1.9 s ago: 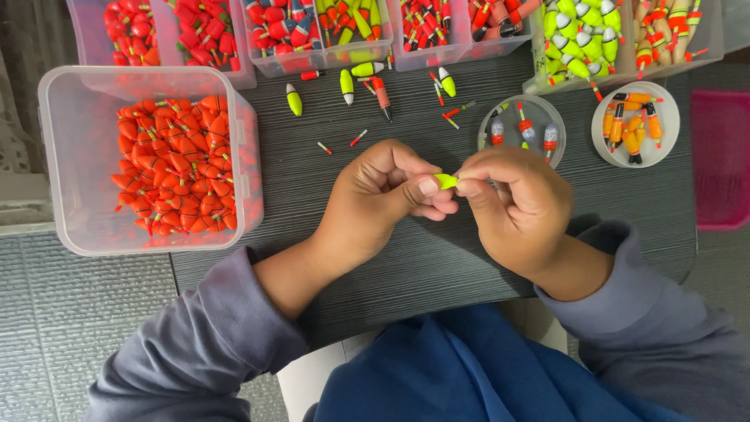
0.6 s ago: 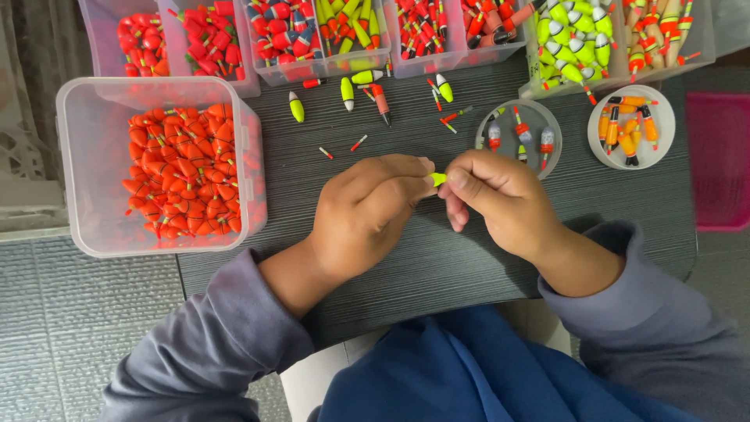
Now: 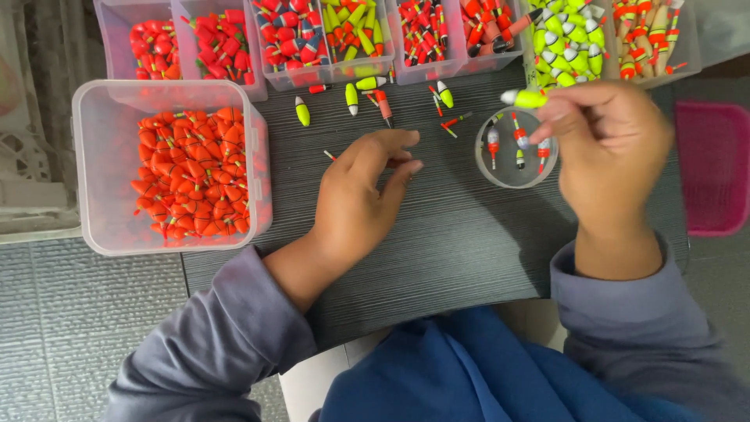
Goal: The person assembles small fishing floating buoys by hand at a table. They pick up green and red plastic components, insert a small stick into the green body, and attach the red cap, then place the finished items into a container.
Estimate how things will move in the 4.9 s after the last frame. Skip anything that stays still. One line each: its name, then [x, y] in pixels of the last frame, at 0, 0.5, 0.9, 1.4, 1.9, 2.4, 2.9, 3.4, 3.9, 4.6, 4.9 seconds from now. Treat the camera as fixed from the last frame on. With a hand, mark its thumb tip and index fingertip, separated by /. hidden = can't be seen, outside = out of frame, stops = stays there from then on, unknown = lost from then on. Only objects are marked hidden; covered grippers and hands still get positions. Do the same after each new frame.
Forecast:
neon green float with white tip: [444, 95] [444, 95] [440, 95] [401, 131] [386, 135] [444, 217] [399, 146] [404, 154] [405, 151] [438, 178] [404, 163]
short red and white stick: [432, 90] [432, 90] [432, 90] [432, 90] [432, 90] [424, 102] [432, 140] [414, 153] [407, 150] [430, 135] [447, 121]
left hand: [413, 163]/[410, 143] [384, 146]/[386, 128] [366, 137]/[371, 117] [406, 147]/[394, 127] [394, 148]/[389, 135] [446, 225]/[452, 215] [403, 160]/[394, 139] [393, 159]/[405, 147] [393, 157]/[401, 153] [435, 193]/[435, 182] [379, 176]/[390, 167]
right hand: [557, 96]/[562, 97] [617, 49]/[622, 45] [450, 101]/[457, 84] [410, 136]/[402, 125] [437, 100]/[438, 98] [436, 107]/[442, 110] [443, 136]/[442, 127] [433, 143]/[429, 143] [418, 142]/[419, 142] [441, 140]/[443, 139] [459, 124]/[458, 123]

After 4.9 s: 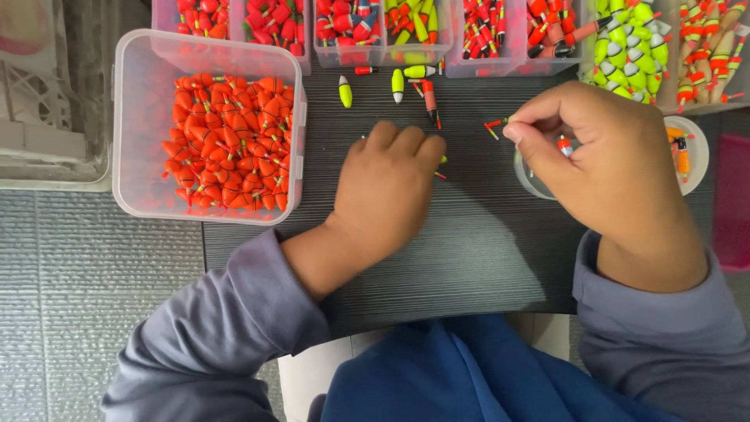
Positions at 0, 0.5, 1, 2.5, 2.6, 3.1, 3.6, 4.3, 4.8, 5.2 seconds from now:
neon green float with white tip: [442, 159] [430, 126] [446, 144] stops
small red float with black tip: [364, 70] [364, 70] hidden [466, 155] [466, 155] [462, 137] [448, 138] [449, 131] [488, 85] [519, 37]
short red and white stick: [511, 122] [552, 104] [574, 106] [502, 158] [500, 158] [489, 139] hidden hidden hidden hidden
left hand: [417, 170]/[430, 162] [419, 155]/[430, 133] [404, 113]/[375, 66] [462, 158]/[465, 148] [462, 158]/[463, 151] [457, 147]/[452, 139] [459, 144]/[448, 133] [443, 129]/[445, 123] [433, 118]/[428, 113] [412, 166]/[441, 143]
right hand: [517, 127]/[516, 125] [558, 106]/[550, 94] [568, 113]/[569, 101] [514, 157]/[509, 151] [513, 156]/[508, 150] [499, 136]/[500, 139] [473, 126]/[471, 155] [466, 126]/[472, 119] [493, 84]/[502, 78] [523, 42]/[532, 30]

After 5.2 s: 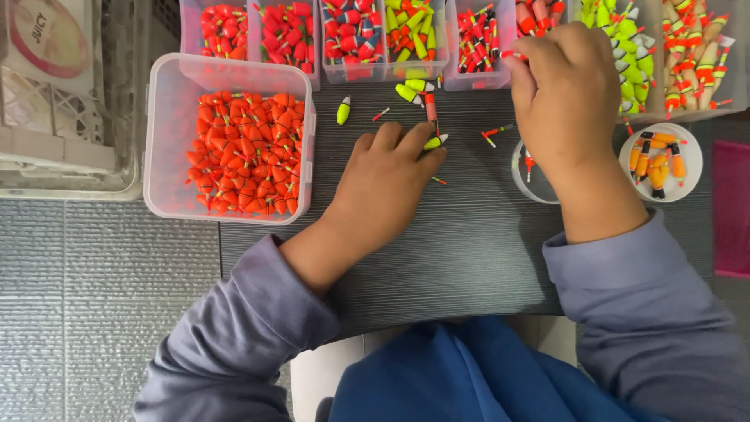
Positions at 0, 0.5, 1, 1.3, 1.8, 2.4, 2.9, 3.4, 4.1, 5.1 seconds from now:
long salmon float with red cap: [430, 108] [442, 100] [463, 116] [422, 136] [356, 110] [432, 190] [312, 242] [349, 232] [435, 212] [463, 195]
long green and red stick with white end: hidden hidden hidden hidden hidden hidden [402, 103] [403, 79] [498, 177] [486, 195]
left hand: [414, 174]/[440, 152] [416, 170]/[418, 160] [406, 135]/[408, 98] [434, 148]/[417, 132] [365, 110]/[374, 87] [441, 192]/[435, 168] [319, 233]/[309, 222] [348, 226]/[348, 208] [423, 216]/[442, 187] [455, 197]/[467, 174]
right hand: [514, 59]/[521, 48] [445, 120]/[450, 100] [465, 127]/[466, 108] [441, 155]/[434, 133] [438, 115]/[430, 93] [411, 110]/[416, 107] [402, 109]/[407, 102] [397, 108]/[391, 95] [483, 167]/[488, 161] [515, 183]/[527, 209]

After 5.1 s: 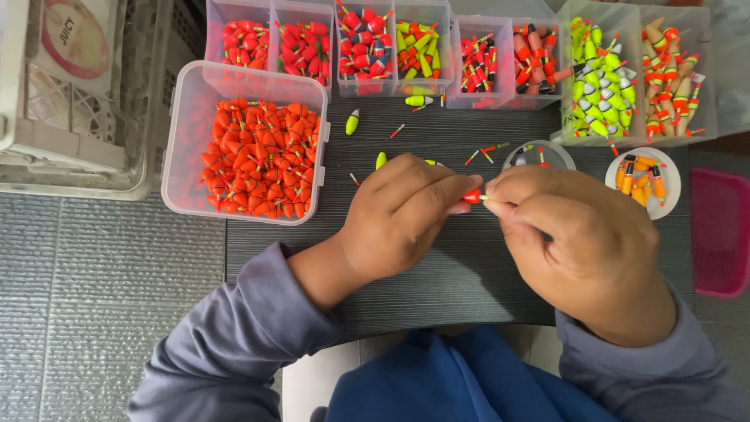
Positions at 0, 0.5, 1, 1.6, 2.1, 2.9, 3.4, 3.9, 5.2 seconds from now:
neon green float with white tip: [431, 163] [431, 163] [431, 163] [431, 163] [431, 163] [431, 163] [431, 163] hidden [475, 172]
long salmon float with red cap: [469, 197] [461, 172] [438, 150] [559, 66] hidden hidden hidden hidden hidden
long green and red stick with white end: [490, 198] [507, 174] hidden hidden hidden hidden hidden hidden hidden
red and green stick with grey end: [495, 148] [495, 148] [495, 148] [495, 148] [495, 148] [495, 148] [486, 151] [485, 177] [485, 179]
left hand: [461, 200]/[472, 179] [452, 175]/[466, 169] [443, 151]/[440, 147] [435, 148]/[431, 110] [434, 190]/[465, 183] [505, 387]/[503, 384] [460, 228]/[478, 216] [452, 181]/[458, 171] [435, 163]/[433, 169]
right hand: [515, 188]/[528, 210] [474, 164]/[483, 162] [454, 135]/[453, 153] [583, 48]/[580, 50] [709, 27]/[681, 34] [513, 181]/[511, 152] [493, 153]/[497, 148] [490, 172]/[488, 164] [490, 175]/[503, 180]

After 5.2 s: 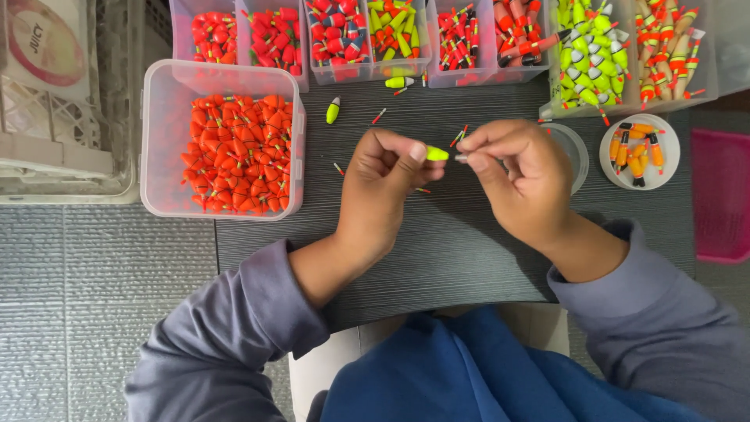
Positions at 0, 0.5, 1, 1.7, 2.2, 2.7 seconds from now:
neon green float with white tip: [434, 154] [480, 196] [503, 295] [498, 310] [489, 321] [466, 212]
red and green stick with grey end: [466, 158] [490, 131] hidden hidden hidden [467, 142]
short red, yellow and white stick: [424, 80] [424, 80] [422, 97] [420, 121] [430, 144] [480, 187]
left hand: [416, 145]/[415, 151] [468, 198]/[463, 197] [495, 293]/[518, 280] [492, 310]/[516, 301] [485, 326]/[509, 320] [472, 227]/[465, 206]
right hand: [472, 153]/[486, 158] [480, 131]/[494, 124] [444, 129]/[427, 78] [431, 127]/[434, 110] [439, 145]/[438, 134] [490, 184]/[488, 179]

